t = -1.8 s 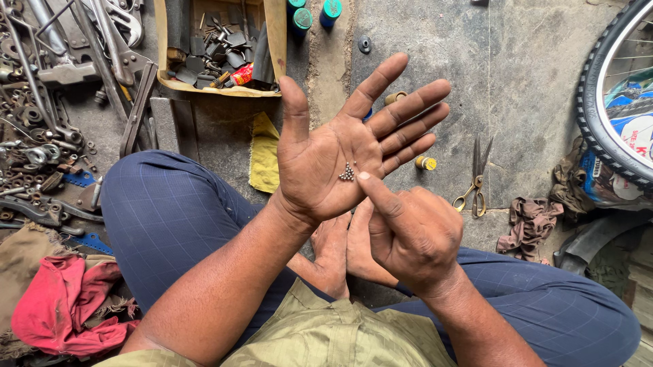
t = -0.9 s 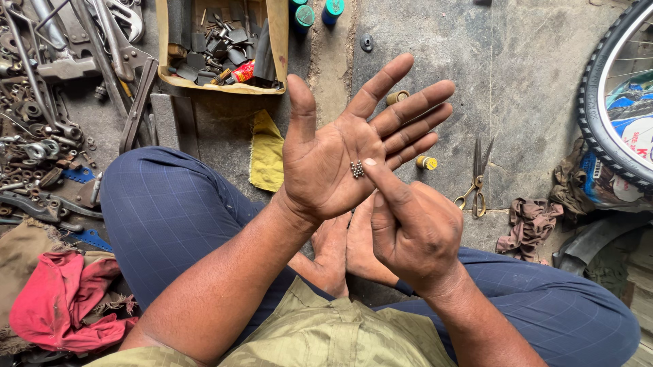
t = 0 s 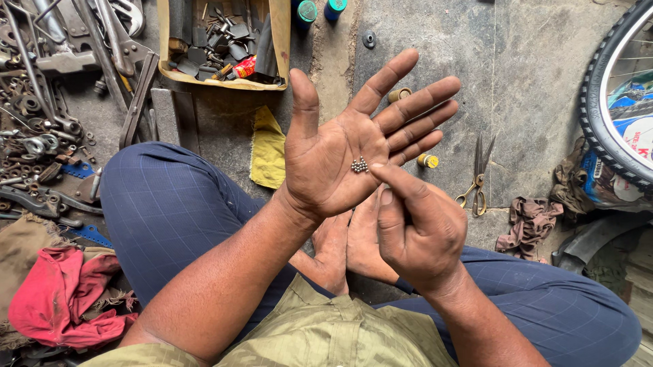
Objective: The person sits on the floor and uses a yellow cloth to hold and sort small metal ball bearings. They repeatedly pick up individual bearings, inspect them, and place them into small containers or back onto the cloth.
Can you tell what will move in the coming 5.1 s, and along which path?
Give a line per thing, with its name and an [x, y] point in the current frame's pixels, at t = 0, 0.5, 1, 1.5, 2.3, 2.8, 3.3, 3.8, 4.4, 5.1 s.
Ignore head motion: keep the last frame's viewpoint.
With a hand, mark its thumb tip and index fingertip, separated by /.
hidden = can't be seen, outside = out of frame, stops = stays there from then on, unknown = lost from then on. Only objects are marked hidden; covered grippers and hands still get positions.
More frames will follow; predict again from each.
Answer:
cluster of small steel ball bearings: [359, 165] [358, 167] [358, 167] [355, 169] [346, 156] [346, 156] [351, 159] [357, 163] [358, 161] [347, 158]
left hand: [286, 76]/[411, 55] [286, 78]/[409, 56] [285, 79]/[412, 65] [282, 77]/[414, 61] [265, 69]/[392, 45] [264, 67]/[395, 41] [271, 67]/[407, 46] [281, 73]/[411, 53] [280, 72]/[410, 50] [264, 67]/[395, 41]
right hand: [384, 187]/[379, 165] [382, 186]/[375, 167] [379, 192]/[367, 172] [393, 192]/[391, 172] [403, 187]/[403, 165] [402, 186]/[400, 165] [401, 186]/[399, 168] [380, 192]/[373, 163] [396, 184]/[392, 165] [402, 185]/[400, 167]

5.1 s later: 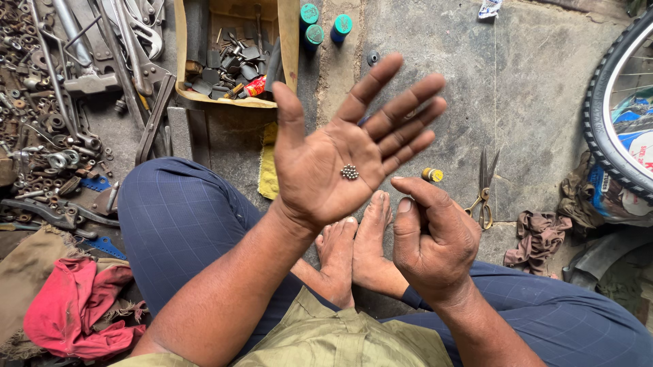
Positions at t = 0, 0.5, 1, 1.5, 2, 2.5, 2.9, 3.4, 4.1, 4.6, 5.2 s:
single small steel ball bearing: hidden hidden hidden hidden hidden hidden hidden hidden [417, 194] [412, 203] [413, 213]
left hand: [270, 87]/[394, 61] [270, 90]/[402, 65] [275, 89]/[406, 69] [285, 95]/[402, 74] [288, 91]/[411, 77] [287, 91]/[410, 78] [287, 91]/[411, 78] [286, 89]/[410, 73] [277, 86]/[396, 64] stops
right hand: [404, 198]/[402, 180] [402, 203]/[399, 183] [389, 206]/[383, 185] [379, 196]/[382, 174] [356, 202]/[354, 180] [354, 202]/[350, 180] [354, 201]/[354, 180] [380, 190]/[382, 177] [430, 194]/[412, 189] [424, 207]/[411, 196] [427, 217]/[409, 208]

